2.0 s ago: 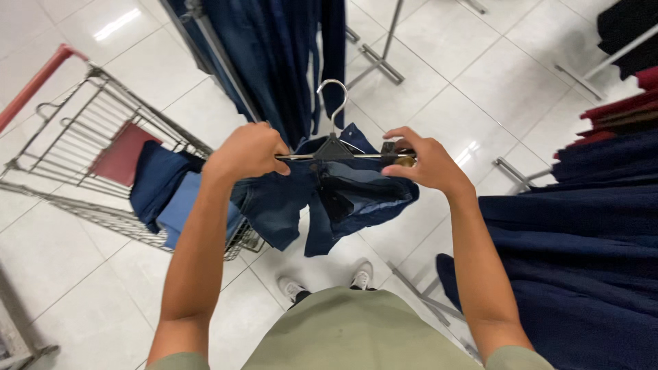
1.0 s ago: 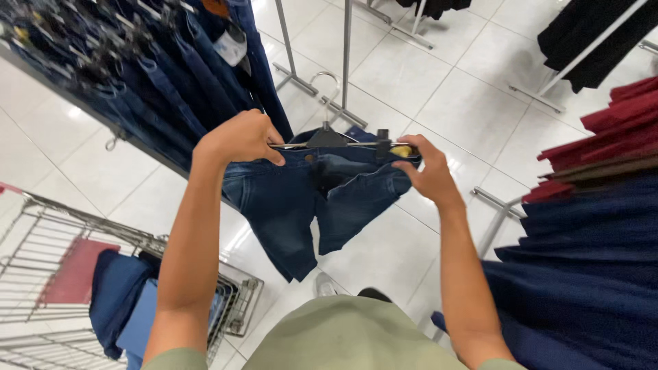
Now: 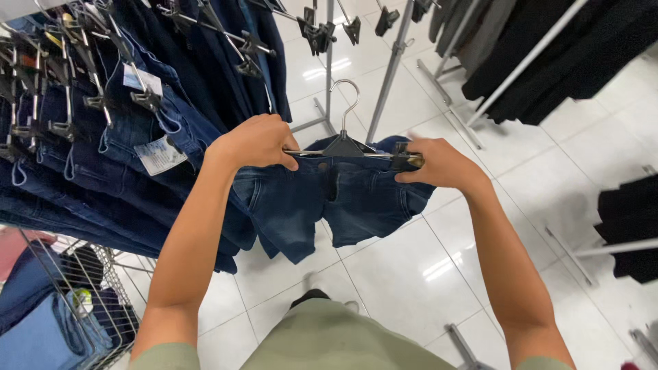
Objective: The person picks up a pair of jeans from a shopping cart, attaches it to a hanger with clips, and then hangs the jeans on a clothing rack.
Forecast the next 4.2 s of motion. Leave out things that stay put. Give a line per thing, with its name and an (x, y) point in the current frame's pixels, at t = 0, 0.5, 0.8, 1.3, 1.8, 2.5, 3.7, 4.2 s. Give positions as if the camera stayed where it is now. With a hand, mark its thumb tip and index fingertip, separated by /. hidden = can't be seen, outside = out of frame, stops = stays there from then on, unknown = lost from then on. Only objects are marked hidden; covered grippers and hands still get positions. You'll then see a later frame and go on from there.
dark blue jeans with yellow tag: (327, 195) (332, 148) (343, 140) (386, 124) (431, 137) (386, 202) (384, 244) (343, 148)
black and metal clip hanger: (342, 148) (320, 136) (319, 118) (330, 116) (318, 132) (270, 159) (252, 180) (224, 125)
left hand: (299, 169)/(274, 161) (282, 133)/(279, 129) (348, 176)/(329, 166) (375, 160)/(350, 156) (352, 171)/(318, 168) (283, 209)/(260, 206) (289, 246)/(261, 248) (265, 184)/(242, 197)
right hand: (398, 182)/(405, 166) (367, 169)/(369, 153) (354, 152)/(360, 147) (363, 160)/(374, 153) (348, 180)/(342, 173) (307, 157)/(303, 140) (191, 142)/(233, 177) (148, 75)/(199, 104)

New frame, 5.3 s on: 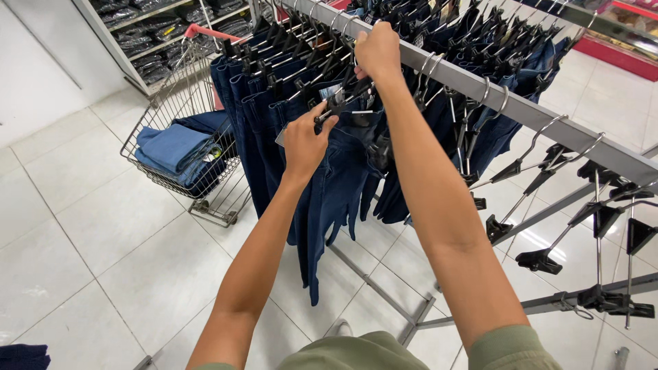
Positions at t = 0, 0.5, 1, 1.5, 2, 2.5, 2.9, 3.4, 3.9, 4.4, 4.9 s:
dark blue jeans with yellow tag: (337, 180) (326, 193) (345, 171) stops
black and metal clip hanger: (401, 139) (401, 139) (401, 139) (401, 139) (401, 139) (431, 116) (462, 133) (520, 161) (497, 165) (503, 154) (475, 157)
bunch of empty clip hangers: (550, 190) (550, 190) (550, 190) (550, 190) (550, 190) (550, 190) (543, 195) (566, 220) (562, 218) (568, 211) (564, 210)
left hand: (337, 116)/(327, 100) (330, 113)/(322, 110) (329, 144)/(306, 127) (341, 166)/(331, 156) (417, 107)/(410, 86) (448, 130)/(439, 85) (468, 152)/(470, 110) (523, 179)/(529, 134) (512, 147)/(514, 136) (520, 132)/(508, 139) (496, 127)/(495, 137)
right hand: (360, 35)/(363, 47) (350, 98)/(369, 72) (345, 143)/(355, 124) (362, 174)/(375, 151) (405, 229)/(400, 216) (401, 186)/(440, 166) (422, 190)/(450, 181) (479, 229)/(513, 218) (459, 226)/(493, 222) (512, 230)/(517, 220) (467, 222)/(490, 204)

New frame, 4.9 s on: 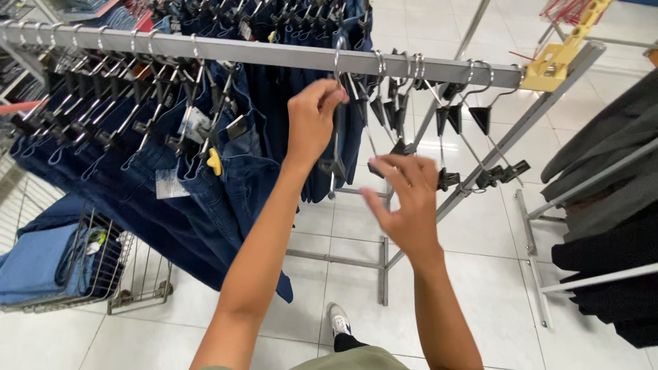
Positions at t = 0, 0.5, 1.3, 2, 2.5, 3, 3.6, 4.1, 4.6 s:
black and metal clip hanger: (338, 123) (312, 270) outside (81, 326) (8, 304) outside (2, 233) (84, 216) (77, 205)
left hand: (342, 88)/(346, 96) (315, 250)/(311, 252) outside outside outside outside outside (53, 209)/(58, 214) (48, 229)/(48, 226)
right hand: (361, 183)/(370, 160) (309, 299)/(303, 287) (223, 351)/(219, 347) (110, 280)/(106, 276) (50, 264)/(51, 260) outside (10, 234)/(8, 241) (95, 218)/(101, 216) (87, 210)/(92, 202)

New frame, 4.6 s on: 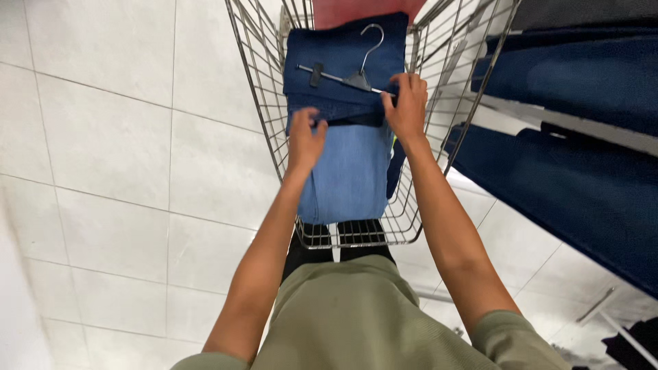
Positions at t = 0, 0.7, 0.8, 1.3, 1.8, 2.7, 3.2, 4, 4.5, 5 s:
light blue jeans: (347, 173) (347, 173) (347, 173) (346, 172) (350, 174) (344, 168) (355, 186) (365, 252) (367, 228) (348, 200)
left hand: (320, 122)/(310, 111) (334, 205)/(327, 181) (337, 208)/(326, 183) (347, 211)/(335, 186) (335, 226)/(332, 201) (342, 212)/(361, 193) (349, 224)/(368, 208) (373, 296)/(353, 244) (385, 278)/(346, 221) (340, 232)/(303, 212)
right hand: (378, 98)/(389, 84) (356, 180)/(377, 174) (353, 187)/(373, 178) (348, 204)/(380, 184) (361, 209)/(378, 189) (371, 215)/(385, 201) (420, 222)/(383, 218) (366, 274)/(383, 231) (361, 265)/(388, 229) (355, 232)/(362, 209)

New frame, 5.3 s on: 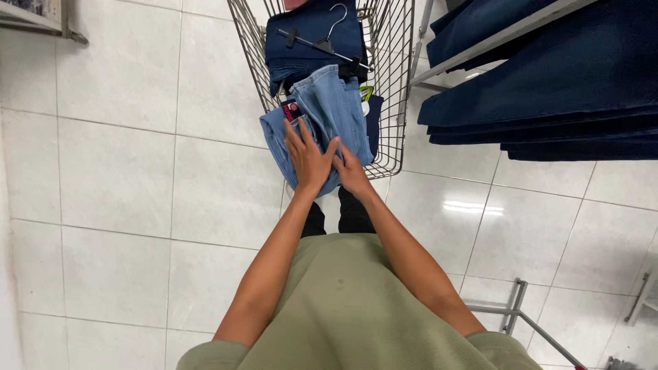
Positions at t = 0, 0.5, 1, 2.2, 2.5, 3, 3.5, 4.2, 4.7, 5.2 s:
light blue jeans: (321, 123) (339, 151) (333, 153) (328, 170) (329, 198) (297, 312) outside outside outside outside
left hand: (337, 137)/(300, 117) (304, 148)/(287, 138) (315, 150)/(284, 129) (330, 191)/(315, 161) (322, 215)/(322, 202) (294, 336)/(297, 324) outside outside outside outside
right hand: (333, 154)/(332, 135) (374, 179)/(383, 167) (370, 213)/(369, 213) (329, 167)/(362, 126) (343, 205)/(363, 193) (279, 329)/(314, 303) outside outside outside outside

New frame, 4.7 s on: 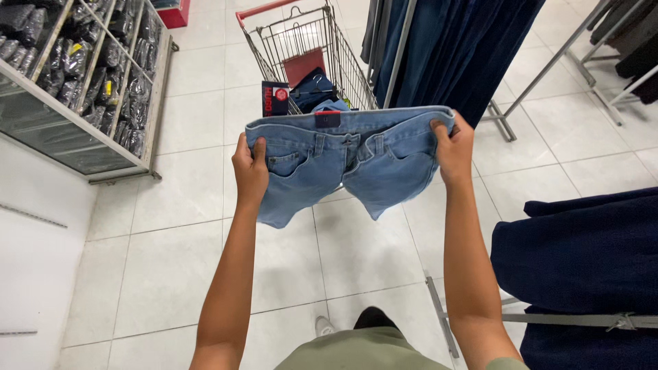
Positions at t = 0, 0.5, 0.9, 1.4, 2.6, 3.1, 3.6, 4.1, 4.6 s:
black and metal clip hanger: (314, 87) (314, 87) (314, 87) (314, 87) (313, 96) (306, 44) (310, 68) (316, 82) (320, 82)
light blue jeans: (347, 159) (370, 126) (365, 78) (331, 79) (332, 124) (332, 124) (332, 124) (330, 119) (332, 128)
left hand: (258, 141)/(263, 140) (284, 120)/(286, 113) (289, 81)/(290, 77) (278, 74)/(276, 79) (316, 110)/(310, 106) (300, 95)/(295, 89) (292, 83)/(289, 89) (299, 101)/(293, 97) (301, 114)/(299, 107)
right hand: (435, 123)/(434, 121) (451, 82)/(452, 84) (416, 33)/(418, 31) (357, 48)/(356, 45) (318, 108)/(319, 103) (308, 62)/(310, 55) (314, 82)/(313, 79) (298, 96)/(296, 95) (304, 99)/(301, 96)

